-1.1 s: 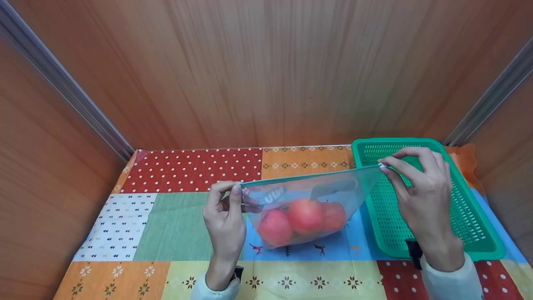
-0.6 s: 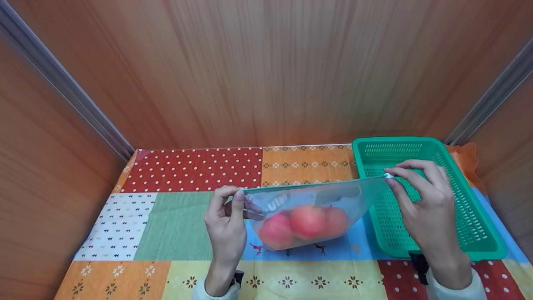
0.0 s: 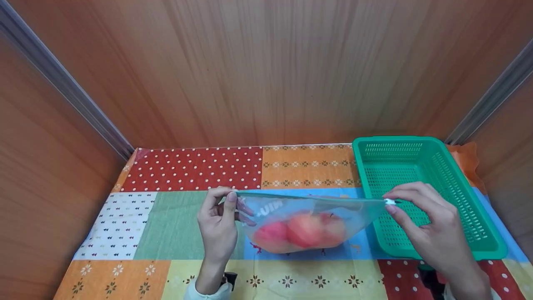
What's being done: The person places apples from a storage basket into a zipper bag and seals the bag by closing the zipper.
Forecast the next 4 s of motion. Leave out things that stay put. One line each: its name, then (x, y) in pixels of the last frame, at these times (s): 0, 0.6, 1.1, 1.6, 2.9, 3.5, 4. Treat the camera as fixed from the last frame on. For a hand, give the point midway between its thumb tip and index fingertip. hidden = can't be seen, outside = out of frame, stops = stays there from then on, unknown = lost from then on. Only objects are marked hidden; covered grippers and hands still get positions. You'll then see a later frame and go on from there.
clear zipper bag of apples: (305, 223) (302, 244) (292, 264) (291, 271) (298, 246) (298, 233) (298, 228)
left hand: (232, 194) (234, 211) (240, 254) (252, 233) (252, 198) (252, 177) (254, 173)
right hand: (382, 202) (376, 252) outside (320, 244) (329, 199) (328, 179) (325, 176)

